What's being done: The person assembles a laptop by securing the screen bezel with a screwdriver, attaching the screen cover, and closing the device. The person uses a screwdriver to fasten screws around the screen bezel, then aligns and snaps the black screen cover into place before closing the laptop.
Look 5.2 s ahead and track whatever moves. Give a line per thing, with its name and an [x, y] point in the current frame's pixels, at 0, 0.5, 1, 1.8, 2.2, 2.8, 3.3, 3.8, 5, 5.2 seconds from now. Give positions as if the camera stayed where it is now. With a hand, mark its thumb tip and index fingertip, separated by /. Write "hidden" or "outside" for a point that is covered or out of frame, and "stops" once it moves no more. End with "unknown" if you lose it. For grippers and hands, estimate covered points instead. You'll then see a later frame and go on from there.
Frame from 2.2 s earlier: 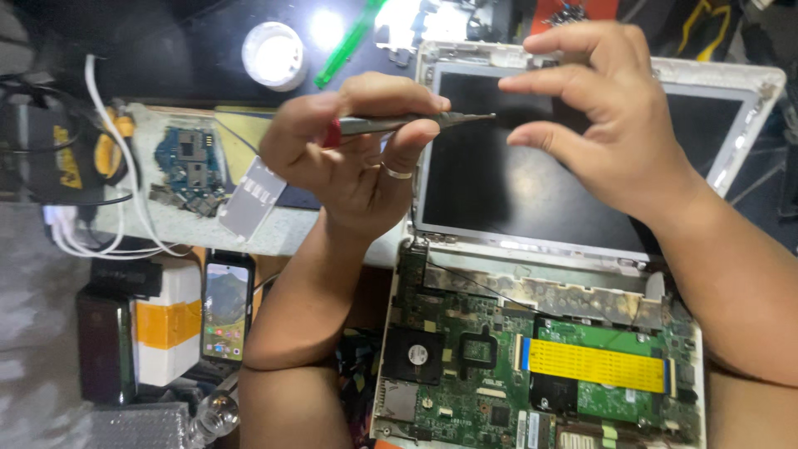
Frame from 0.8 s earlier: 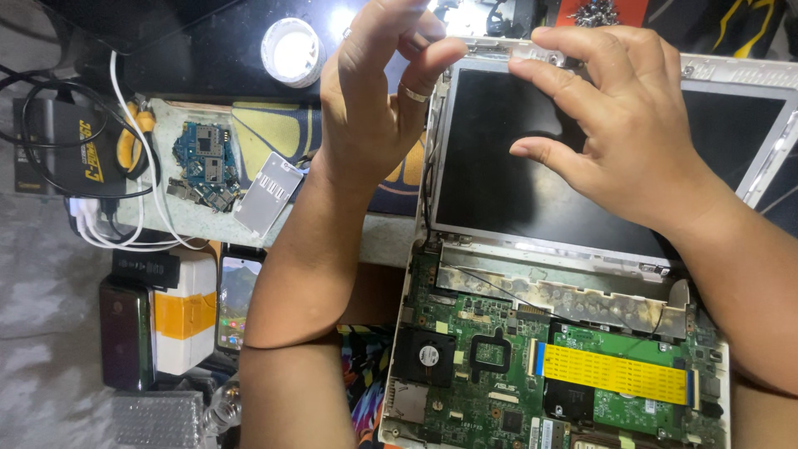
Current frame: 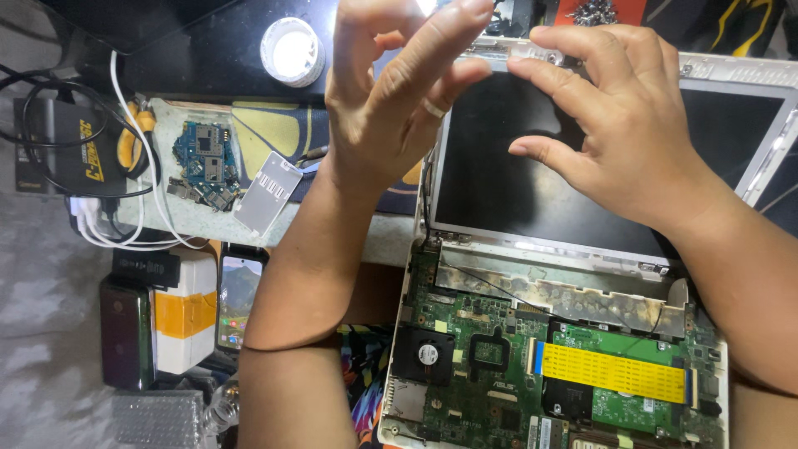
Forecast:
silver screwdriver with red cap: hidden hidden hidden hidden hidden [303, 32] [335, 32] [348, 38] [448, 114] [467, 135]
left hand: [477, 57]/[469, 9] [447, 41]/[460, 2] [462, 27]/outside [458, 38]/outside [451, 43]/[470, 12] [332, 15]/outside [355, 18]/outside [374, 35]/outside [468, 129]/[404, 72] [485, 150]/[436, 119]
right hand: [514, 153]/[522, 68] [515, 151]/[523, 68] [512, 153]/[516, 71] [515, 151]/[523, 68] [512, 152]/[519, 70] [518, 155]/[517, 73] [519, 156]/[518, 73] [516, 148]/[524, 81] [528, 135]/[535, 116] [532, 136]/[538, 116]

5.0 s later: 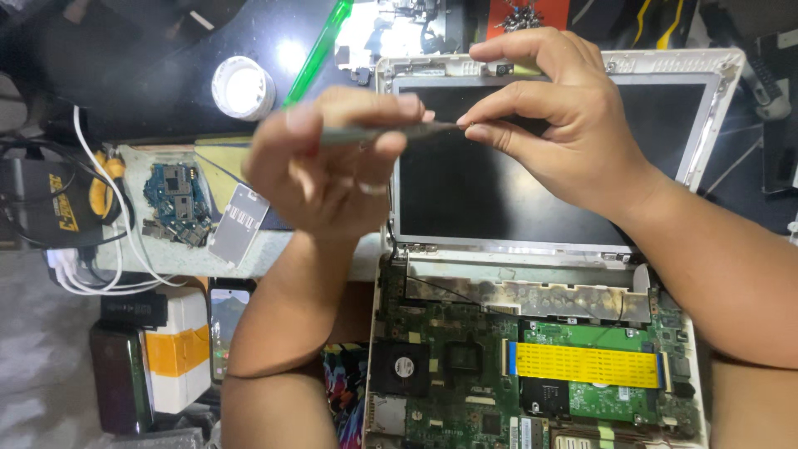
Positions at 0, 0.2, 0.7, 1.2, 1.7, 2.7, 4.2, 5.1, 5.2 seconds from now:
silver screwdriver with red cap: [368, 133] [388, 151] [387, 148] [394, 149] [386, 147] outside outside stops
left hand: [395, 144]/[311, 102] [415, 161]/[346, 142] [420, 154]/[353, 128] [429, 155]/[364, 129] [417, 155]/[337, 127] [791, 75]/outside [739, 67]/outside [744, 76]/outside [749, 75]/outside
right hand: [471, 137]/[474, 119] [475, 138]/[475, 119] [475, 139]/[475, 123] [478, 138]/[478, 124] [463, 149]/[462, 112] [464, 153]/[444, 81] [454, 197]/[440, 85] stops

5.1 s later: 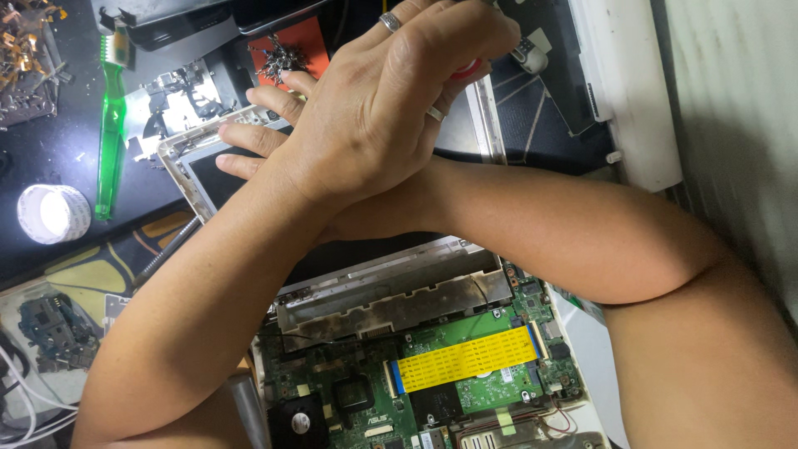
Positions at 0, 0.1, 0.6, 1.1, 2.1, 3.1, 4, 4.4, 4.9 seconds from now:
left hand: [436, 66]/[470, 28] [441, 63]/[467, 28] [455, 60]/[486, 14] [449, 53]/outside [474, 47]/outside [504, 34]/outside [500, 37]/outside [523, 42]/outside [493, 41]/outside
right hand: [282, 250]/[217, 158] [281, 251]/[218, 158] [278, 250]/[220, 160] [280, 247]/[222, 163] [283, 231]/[231, 162] [283, 221]/[233, 162] [286, 212]/[233, 159] [282, 214]/[229, 161] [286, 222]/[233, 162]

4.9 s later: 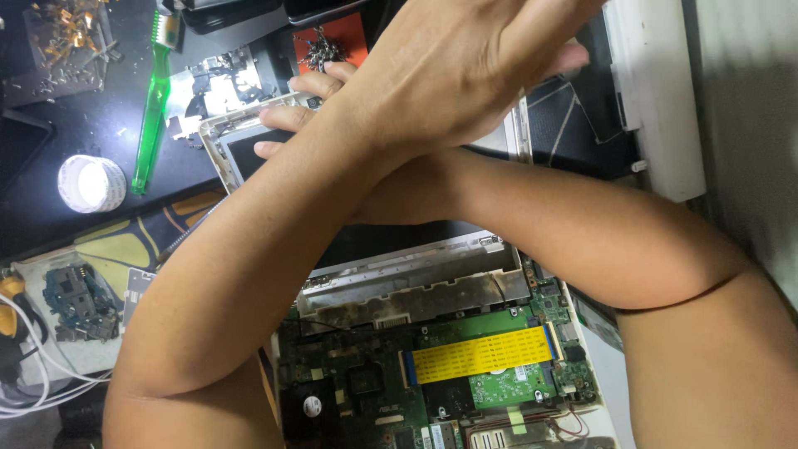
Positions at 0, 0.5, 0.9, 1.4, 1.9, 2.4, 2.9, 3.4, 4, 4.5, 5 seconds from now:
silver screwdriver with red cap: hidden hidden [114, 206] [133, 136] [116, 171] [119, 231] stops
thin black antenna wire: hidden hidden [382, 339] [382, 339] [382, 339] [382, 339] [391, 369] [399, 396] [371, 331] [355, 273] [355, 265]
left hand: [538, 43]/outside [432, 87]/[429, 59] [110, 247]/[85, 250] [131, 182]/[114, 158] [162, 201]/[153, 191] [219, 295]/[207, 293] [286, 357]/[286, 348] [310, 394]/[313, 383] [275, 334]/[259, 324] [278, 286]/[252, 271] [281, 282]/[257, 267]
right hand: [309, 210]/[261, 146] [314, 220]/[277, 129] [323, 236]/[271, 162] [328, 233]/[285, 181] [325, 177]/[317, 163] [491, 252]/[465, 222] [517, 335]/[496, 312] [519, 350]/[491, 322] [505, 292]/[484, 278] [503, 216]/[515, 190] [474, 219]/[476, 187]

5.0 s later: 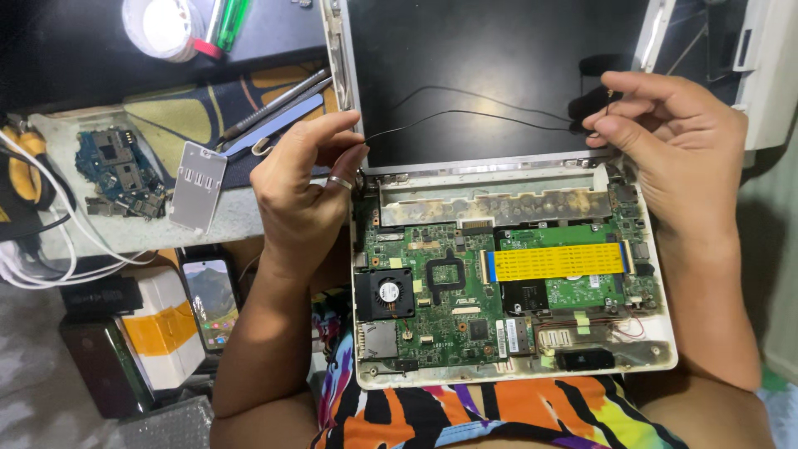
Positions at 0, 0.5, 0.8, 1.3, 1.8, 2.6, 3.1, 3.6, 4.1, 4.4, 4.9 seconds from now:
white laptop with exposed motherboard: [496, 183] [496, 183] [496, 183] [496, 183] [496, 183] [496, 183] [496, 183] [484, 175] [475, 178] [479, 173] [483, 168]
small white hinge cover: [269, 169] [269, 169] [269, 169] [269, 169] [269, 169] [269, 165] [296, 176] [324, 145] [314, 133] [325, 131] [329, 134]
thin black antenna wire: [480, 114] [482, 117] [507, 268] [493, 240] stops
left hand: [363, 146]/[352, 114] [380, 161]/[375, 133] [400, 244]/[403, 223] [242, 175]/[222, 184] [179, 152]/[146, 149] [280, 170]/[266, 166] [307, 182]/[292, 155] [335, 144]/[325, 120] [329, 140]/[311, 115] [334, 140]/[320, 118] [336, 149]/[326, 128]
right hand: [590, 104]/[603, 66] [598, 122]/[606, 114] [626, 235]/[611, 230] [627, 209]/[604, 180] [678, 130]/[656, 137] [695, 103]/[685, 125] [686, 91]/[670, 101] [645, 102]/[660, 62] [619, 97]/[651, 55] [626, 97]/[670, 50] [641, 105]/[641, 78]

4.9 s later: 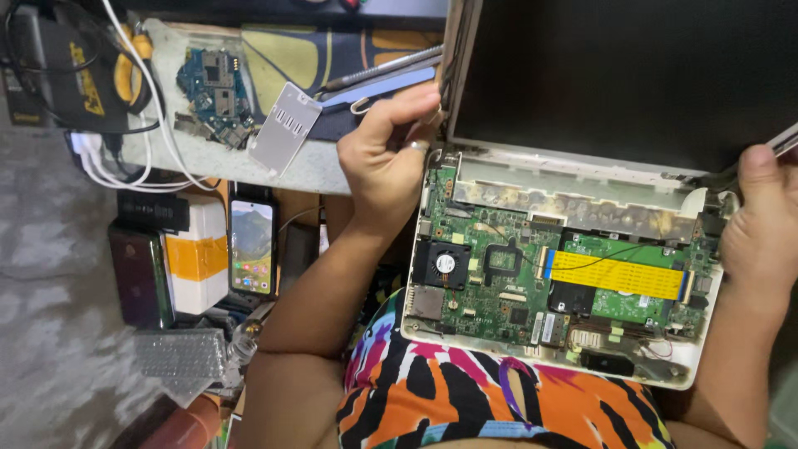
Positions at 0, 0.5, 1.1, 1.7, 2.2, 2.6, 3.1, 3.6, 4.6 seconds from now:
black screen bezel: hidden hidden hidden hidden hidden hidden [755, 21] [585, 107] [574, 126]
small white hinge cover: [438, 110] [421, 111] [400, 113] hidden hidden hidden hidden [403, 124] hidden
left hand: [429, 127]/[431, 104] [405, 123]/[399, 95] [394, 129]/[392, 104] [406, 133]/[402, 116] [407, 132]/[403, 117] [409, 133]/[404, 118] [424, 120]/[425, 103] [395, 108]/[380, 106] outside
right hand: [751, 150]/[754, 124] [744, 124]/[770, 98] [758, 122]/[794, 88] outside outside outside [774, 126]/outside [691, 156]/[730, 126] [700, 163]/[738, 121]

